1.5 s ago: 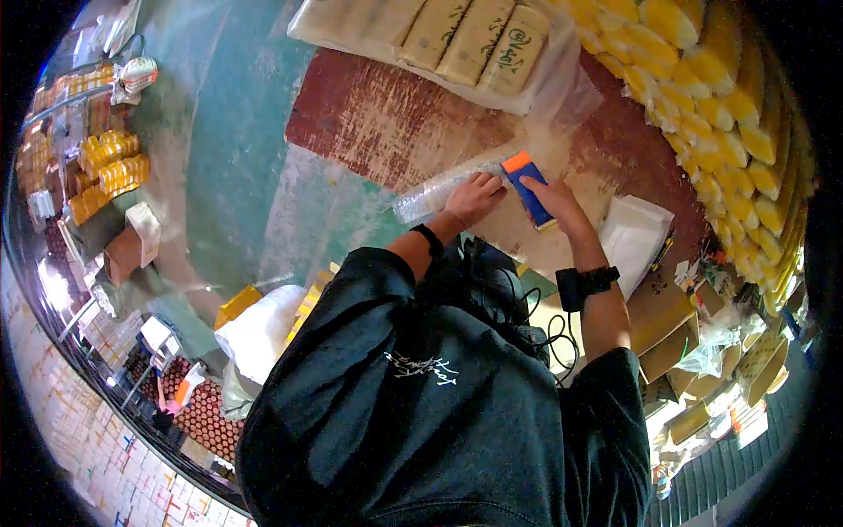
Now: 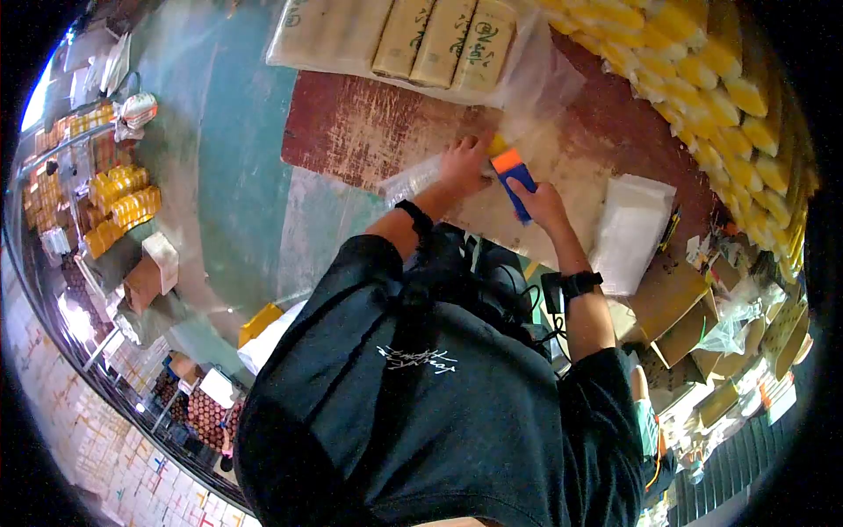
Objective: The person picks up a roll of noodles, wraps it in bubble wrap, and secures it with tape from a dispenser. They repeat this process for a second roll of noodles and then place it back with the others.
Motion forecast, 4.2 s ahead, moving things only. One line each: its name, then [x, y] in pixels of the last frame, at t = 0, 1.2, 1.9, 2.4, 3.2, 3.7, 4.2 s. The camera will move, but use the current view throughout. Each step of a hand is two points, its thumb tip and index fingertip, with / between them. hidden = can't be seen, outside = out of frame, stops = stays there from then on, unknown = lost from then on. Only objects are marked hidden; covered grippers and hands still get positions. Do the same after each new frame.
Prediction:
orange and blue tape dispenser: [516, 182] [525, 198] [518, 190] [520, 189] [519, 188] [521, 199] [517, 194]
bubble-wrapped noodle roll: [445, 171] [461, 170] [457, 172] [460, 164] [465, 154] [457, 157] [469, 164]
left hand: [489, 183]/[487, 132] [502, 187]/[500, 138] [494, 191]/[493, 143] [495, 185]/[492, 136] [493, 174]/[496, 121] [501, 172]/[493, 115] [522, 171]/[504, 124]

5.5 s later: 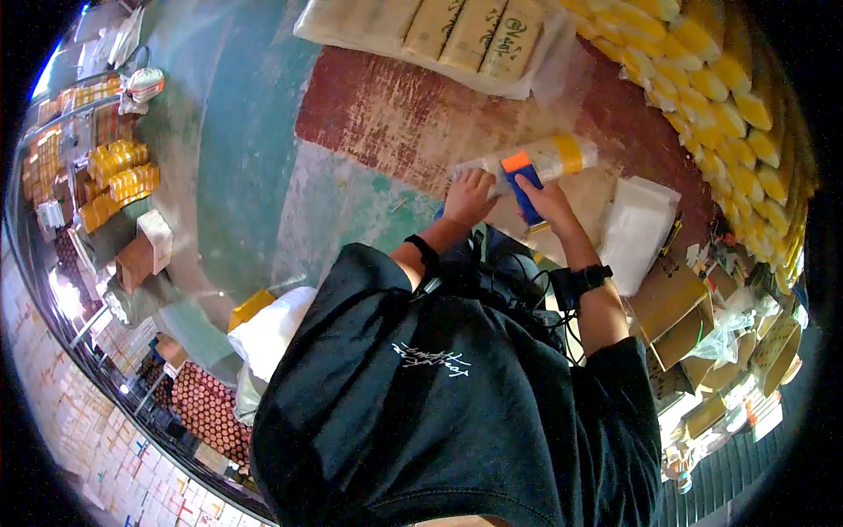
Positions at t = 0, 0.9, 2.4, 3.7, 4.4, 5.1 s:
orange and blue tape dispenser: [526, 186] [524, 189] [516, 190] [507, 185] [504, 186] [516, 200]
bubble-wrapped noodle roll: [524, 165] [523, 159] [517, 152] [509, 146] [500, 144] [502, 150]
left hand: [499, 197]/[495, 174] [503, 184]/[508, 147] [501, 192]/[491, 140] [504, 186]/[486, 139] [491, 185]/[477, 133] [495, 186]/[489, 123]
right hand: [518, 176]/[523, 198] [519, 183]/[526, 206] [517, 189]/[527, 207] [512, 184]/[524, 200] [507, 186]/[524, 196] [518, 201]/[530, 213]

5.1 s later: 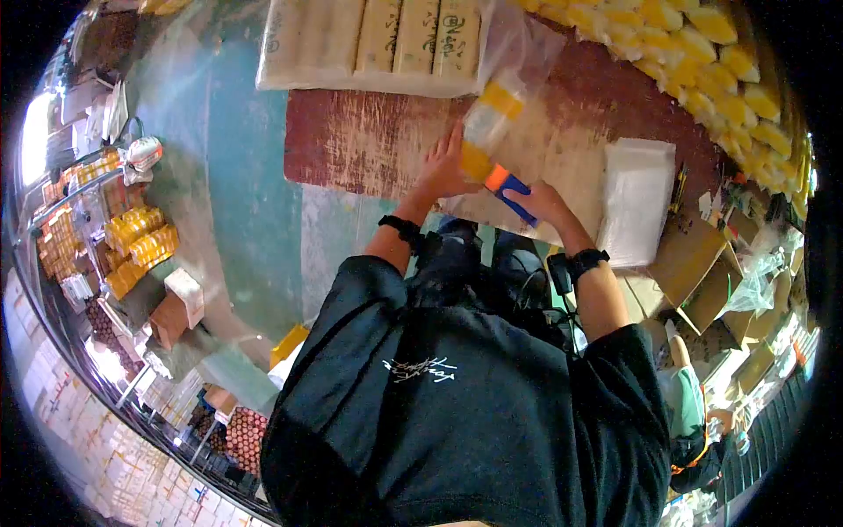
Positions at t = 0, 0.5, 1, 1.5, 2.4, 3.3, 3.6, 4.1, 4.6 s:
orange and blue tape dispenser: [510, 192] [503, 190] [574, 156] [584, 171] stops
bubble-wrapped noodle roll: [477, 148] [482, 144] [494, 162] [508, 166] [512, 179] [512, 189] [513, 195] [511, 181] [511, 175]
left hand: [479, 184]/[457, 124] [500, 171]/[461, 135] [478, 152]/[510, 162] [489, 149]/[519, 147] [495, 146]/[495, 131] [509, 188]/[507, 185] [507, 180]/[500, 177] [527, 192]/[513, 170] [507, 173]/[489, 152]
right hand: [504, 194]/[522, 203] [493, 182]/[517, 181] [565, 169]/[583, 156] [579, 210]/[575, 177] [548, 194]/[544, 181] [518, 173]/[528, 163] [506, 207]/[517, 180] [516, 183]/[527, 175] [525, 168]/[532, 166]

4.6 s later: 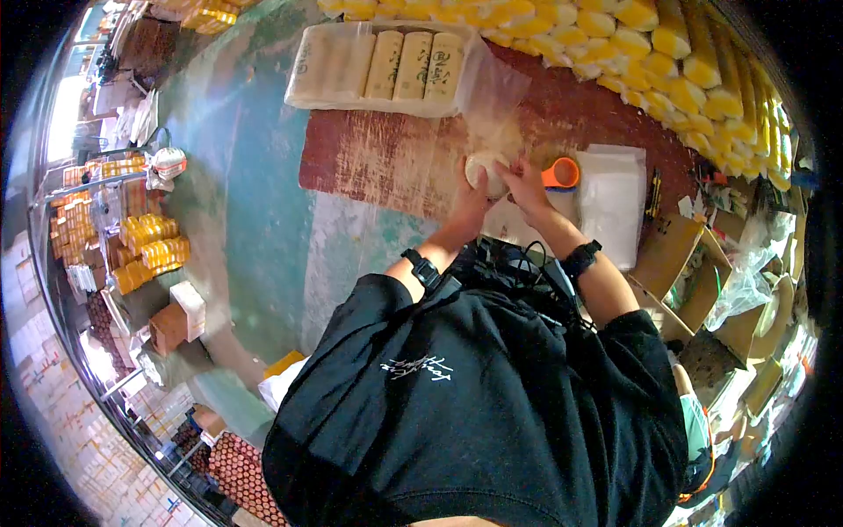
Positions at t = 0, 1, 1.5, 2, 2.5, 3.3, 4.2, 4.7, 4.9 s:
orange and blue tape dispenser: [557, 174] [547, 174] [514, 193] [512, 185] [516, 178] [499, 168] [469, 166] [504, 173] [512, 176]
bubble-wrapped noodle roll: [486, 175] [480, 177] [486, 174] [493, 176] [489, 159] [481, 137] [446, 164] [465, 168] [468, 167]
left hand: [480, 170]/[469, 159] [493, 187]/[472, 157] [504, 194]/[482, 157] [511, 201]/[487, 150] [493, 152]/[490, 146] [478, 115]/[486, 116] [431, 156]/[424, 144] [456, 172]/[455, 151] [469, 177]/[465, 151]
right hand: [497, 167]/[504, 168] [544, 192]/[555, 165] [520, 197]/[534, 204] [509, 183]/[525, 196] [513, 178]/[533, 195] [497, 172]/[505, 182] [464, 174]/[482, 160] [500, 178]/[515, 173] [507, 183]/[518, 172]

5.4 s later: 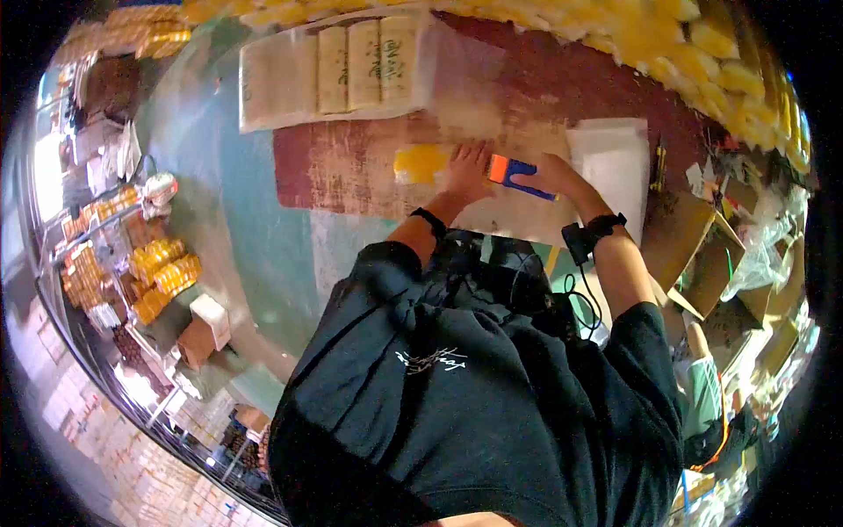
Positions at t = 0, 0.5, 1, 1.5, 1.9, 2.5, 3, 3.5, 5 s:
orange and blue tape dispenser: [519, 175] [528, 178] [487, 180] [475, 178] [466, 171] [466, 177] [496, 197] [520, 205] [494, 176]
bubble-wrapped noodle roll: [452, 165] [469, 168] [442, 172] [428, 170] [426, 166] [436, 176] [439, 168] [448, 169] [441, 161]
left hand: [492, 187]/[492, 146] [487, 196]/[493, 146] [453, 193]/[461, 144] [442, 184]/[438, 140] [427, 179]/[414, 144] [427, 184]/[428, 146] [459, 199]/[458, 152] [469, 194]/[486, 165] [467, 166]/[429, 123]
right hand: [514, 182]/[532, 175] [527, 186]/[542, 192] [487, 192]/[491, 172] [470, 187]/[492, 189] [454, 179]/[481, 177] [455, 184]/[470, 169] [490, 202]/[504, 192] [515, 207]/[531, 217] [490, 187]/[510, 181]

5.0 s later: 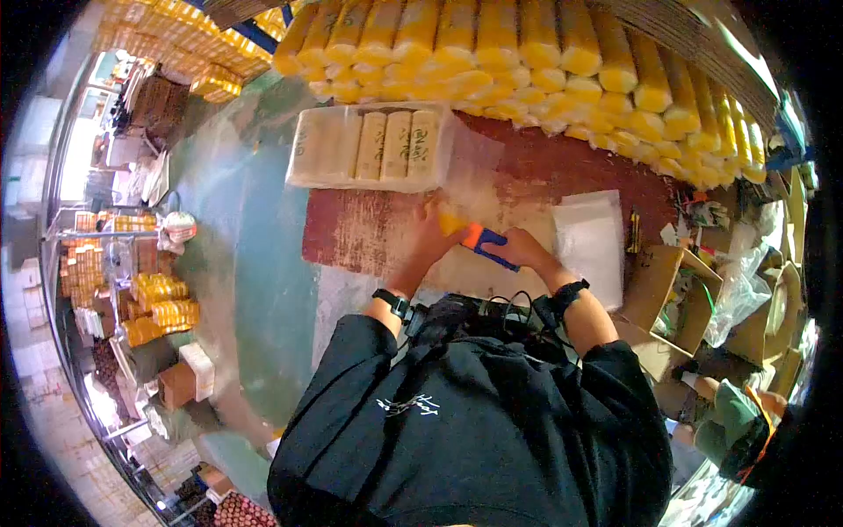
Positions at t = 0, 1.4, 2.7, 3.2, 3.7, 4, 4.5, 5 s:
orange and blue tape dispenser: [489, 245] [520, 228] stops
bubble-wrapped noodle roll: [447, 223] [305, 131] [297, 39] stops
paper-wrapped noodle roll with green lettering: [423, 146] [423, 146] [423, 146] [423, 146] [430, 141] [429, 145] [412, 136] [379, 120]
bubble wrap sheet: [589, 248] [589, 248] [588, 244] [586, 245] [590, 249] [589, 246] [587, 239] [571, 222]
left hand: [466, 229]/[440, 195] [286, 172]/[295, 161] [322, 62]/[289, 59] [403, 151]/[397, 142] [445, 148]/[413, 136] [441, 154]/[415, 139] [408, 146]/[401, 139] [377, 143]/[367, 118]
right hand: [484, 248]/[502, 248] [503, 235]/[506, 224] [573, 258]/[585, 254] [571, 255]/[579, 260] [566, 318]/[593, 286] [582, 314]/[590, 286] [598, 275]/[601, 272] [567, 267]/[568, 247]

